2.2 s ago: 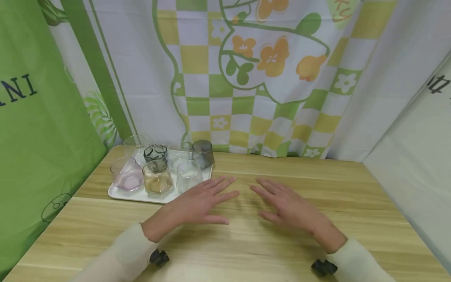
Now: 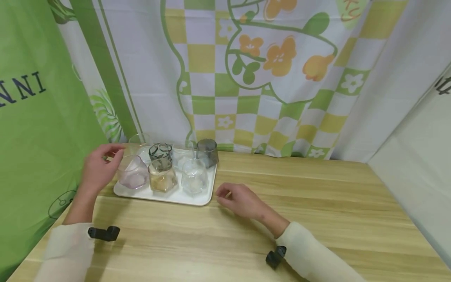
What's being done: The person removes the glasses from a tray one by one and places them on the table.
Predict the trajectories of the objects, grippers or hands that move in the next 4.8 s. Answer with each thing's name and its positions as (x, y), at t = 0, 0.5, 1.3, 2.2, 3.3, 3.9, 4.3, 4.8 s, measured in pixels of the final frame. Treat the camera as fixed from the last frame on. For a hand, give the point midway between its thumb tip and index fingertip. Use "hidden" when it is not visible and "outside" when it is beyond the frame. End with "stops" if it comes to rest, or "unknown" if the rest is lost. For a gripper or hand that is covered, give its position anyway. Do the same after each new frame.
white rectangular tray: (166, 179) (166, 179) (167, 178) (174, 179) (201, 180) (206, 180) stops
clear faceted glass: (195, 177) (195, 177) (195, 177) (202, 177) (231, 179) (237, 180) stops
smoky gray faceted glass: (206, 154) (206, 154) (206, 154) (213, 154) (239, 155) (243, 155) stops
amber faceted glass: (163, 178) (163, 178) (163, 178) (170, 177) (199, 180) (205, 180) stops
left hand: (128, 149) (120, 161) (126, 173) (134, 176) (161, 180) (167, 179) (167, 178) (168, 176)
right hand: (220, 197) (217, 197) (216, 196) (224, 196) (252, 198) (257, 199) (256, 192) (249, 181)

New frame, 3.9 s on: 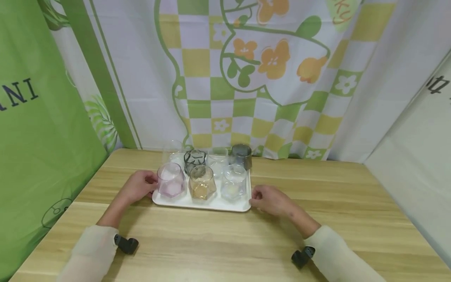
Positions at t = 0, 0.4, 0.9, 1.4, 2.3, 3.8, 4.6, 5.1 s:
clear faceted glass: (234, 183) (234, 182) (234, 182) (234, 182) (234, 182) (266, 176) (275, 165) (274, 163)
right hand: (255, 201) (254, 194) (246, 183) (238, 179) (235, 177) (266, 171) (278, 158) (276, 158)

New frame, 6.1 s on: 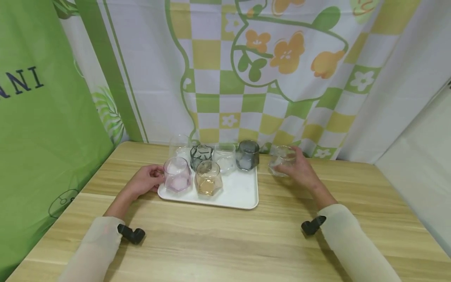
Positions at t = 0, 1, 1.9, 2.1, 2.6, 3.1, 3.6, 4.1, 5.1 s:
smoky gray faceted glass: (247, 155) (247, 155) (247, 155) (247, 155) (247, 155) (247, 155) (247, 155) (249, 156) (281, 164)
right hand: (285, 156) (266, 148) (251, 151) (250, 151) (249, 151) (249, 152) (250, 152) (251, 153) (281, 160)

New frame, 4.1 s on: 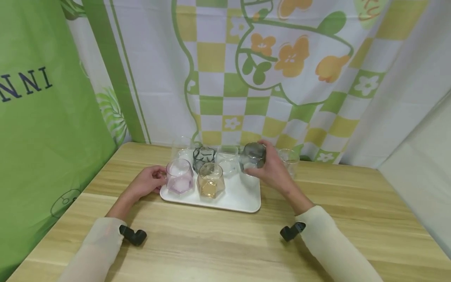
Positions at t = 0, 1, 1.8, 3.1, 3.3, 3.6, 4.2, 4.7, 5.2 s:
smoky gray faceted glass: (252, 158) (284, 167) (311, 175) (315, 169) (313, 168) stops
right hand: (254, 155) (284, 164) (311, 170) (318, 162) (316, 162) (314, 162) (313, 162) (313, 162) (317, 159)

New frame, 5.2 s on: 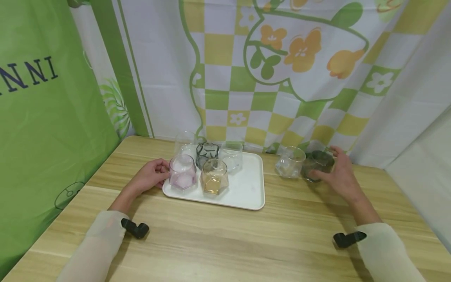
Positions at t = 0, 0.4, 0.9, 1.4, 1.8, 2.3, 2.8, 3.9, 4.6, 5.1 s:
right hand: (324, 158) (322, 153) (298, 159) (269, 166) (247, 169) (230, 172) (222, 172) (215, 173) stops

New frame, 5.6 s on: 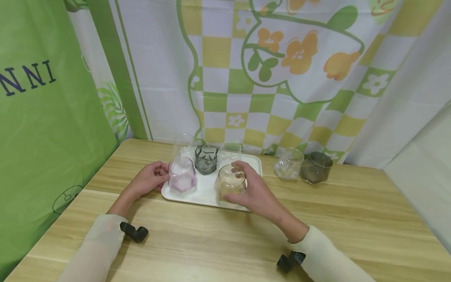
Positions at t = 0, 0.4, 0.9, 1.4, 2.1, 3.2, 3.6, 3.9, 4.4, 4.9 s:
amber faceted glass: (230, 183) (251, 185) (279, 183) (311, 180) (340, 190) (347, 180) (346, 177) (345, 175) stops
right hand: (230, 179) (250, 181) (279, 179) (309, 175) (341, 183) (350, 170) (349, 168) (347, 167) stops

